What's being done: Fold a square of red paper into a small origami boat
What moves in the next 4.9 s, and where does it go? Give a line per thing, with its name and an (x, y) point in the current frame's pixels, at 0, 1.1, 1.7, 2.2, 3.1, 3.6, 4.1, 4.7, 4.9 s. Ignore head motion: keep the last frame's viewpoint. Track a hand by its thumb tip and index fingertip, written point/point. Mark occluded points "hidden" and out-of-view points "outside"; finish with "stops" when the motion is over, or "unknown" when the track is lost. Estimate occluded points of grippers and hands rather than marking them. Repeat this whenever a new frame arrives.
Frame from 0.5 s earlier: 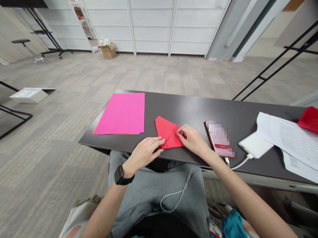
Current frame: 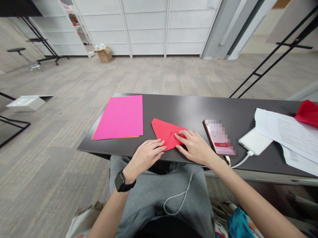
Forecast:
left hand: (163, 153)/(166, 148) (162, 151)/(165, 149) (162, 151)/(167, 144) (163, 151)/(166, 145) (160, 162)/(167, 155) (161, 163)/(166, 155) (161, 162)/(167, 153) stops
right hand: (177, 145)/(173, 136) (175, 148)/(169, 135) (174, 147)/(169, 137) (181, 153)/(179, 149) (181, 155)/(175, 154) (176, 141)/(171, 139) (174, 136)/(171, 134) (174, 134)/(173, 133) (174, 134)/(173, 134)

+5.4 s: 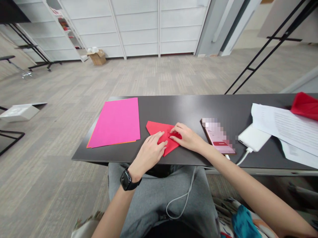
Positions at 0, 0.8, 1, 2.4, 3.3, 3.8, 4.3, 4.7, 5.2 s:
red origami paper: (166, 136) (166, 135) (165, 135) (168, 144) (168, 139) stops
left hand: (165, 147)/(168, 143) (164, 146)/(167, 142) (163, 147)/(168, 141) (164, 166)/(165, 161) (164, 149)/(161, 137) (168, 151)/(166, 137) (162, 156)/(167, 155) (166, 147)/(168, 142) (167, 142)/(168, 138)
right hand: (172, 136)/(172, 135) (171, 134)/(170, 134) (171, 134)/(170, 134) (184, 169)/(176, 163) (176, 147)/(165, 141) (178, 156)/(170, 147) (184, 167)/(176, 161) (182, 160)/(178, 157) (179, 156)/(173, 140)

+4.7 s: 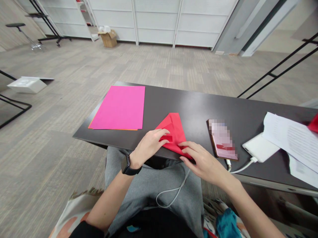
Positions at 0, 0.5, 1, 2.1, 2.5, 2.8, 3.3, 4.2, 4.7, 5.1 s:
left hand: (167, 141)/(170, 136) (169, 136)/(171, 132) (173, 138)/(177, 139) (160, 144)/(164, 140) (160, 146)/(166, 141) (158, 148)/(168, 143) (156, 142)/(158, 134) (162, 146)/(165, 140) (170, 144)/(172, 139) (169, 145)/(172, 141)
right hand: (182, 157)/(178, 153) (179, 152)/(176, 135) (183, 153)/(176, 142) (178, 155)/(174, 144) (178, 156)/(176, 147) (178, 156)/(175, 143) (177, 155)/(176, 146) (179, 155)/(176, 149) (181, 152)/(177, 147) (180, 152)/(178, 146)

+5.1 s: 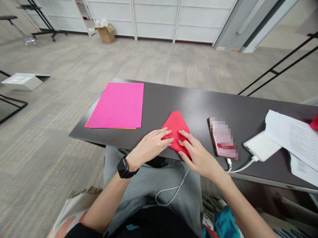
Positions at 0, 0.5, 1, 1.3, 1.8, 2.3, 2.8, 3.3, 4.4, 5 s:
left hand: (168, 145)/(172, 141) (169, 144)/(173, 139) (170, 145)/(173, 139) (170, 145)/(172, 140) (168, 144)/(173, 138) (169, 157)/(174, 145) (169, 158)/(173, 145) stops
right hand: (180, 152)/(178, 145) (181, 152)/(177, 144) (182, 158)/(177, 143) (175, 168)/(169, 148) (178, 163)/(171, 148) (189, 154)/(181, 148) (184, 152)/(179, 143) (180, 151)/(172, 139) (176, 149)/(172, 135) (177, 149)/(172, 136)

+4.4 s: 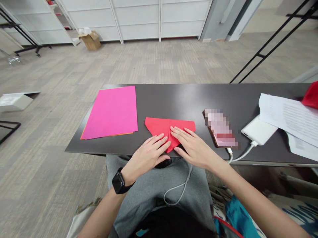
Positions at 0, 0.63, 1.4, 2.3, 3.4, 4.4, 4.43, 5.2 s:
left hand: (170, 159)/(171, 144) (169, 159)/(171, 145) (168, 159)/(169, 148) (163, 159)/(170, 151) (160, 158)/(172, 154) (154, 139)/(157, 130) (154, 137)/(157, 129) (158, 130)/(158, 118)
right hand: (176, 147)/(169, 134) (177, 147)/(170, 134) (177, 147)/(169, 134) (173, 149)/(169, 136) (172, 148)/(167, 134) (173, 149)/(165, 135) (173, 149)/(165, 135) (174, 141)/(165, 136)

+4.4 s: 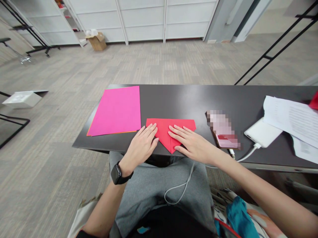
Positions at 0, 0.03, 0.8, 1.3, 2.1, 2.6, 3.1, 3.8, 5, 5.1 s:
left hand: (157, 137)/(160, 129) (157, 135)/(159, 128) (160, 130)/(161, 117) (159, 130)/(160, 118) (161, 130)/(162, 127) (164, 134)/(163, 128) (162, 135)/(163, 131) (166, 142)/(168, 133) (163, 142)/(165, 132) (159, 141)/(161, 132)
right hand: (175, 147)/(167, 134) (175, 148)/(167, 134) (176, 140)/(167, 135) (179, 130)/(171, 122) (178, 132)/(173, 124) (176, 135)/(174, 127) (183, 137)/(174, 130) (184, 142)/(174, 132) (186, 145)/(182, 130) (186, 146)/(182, 131)

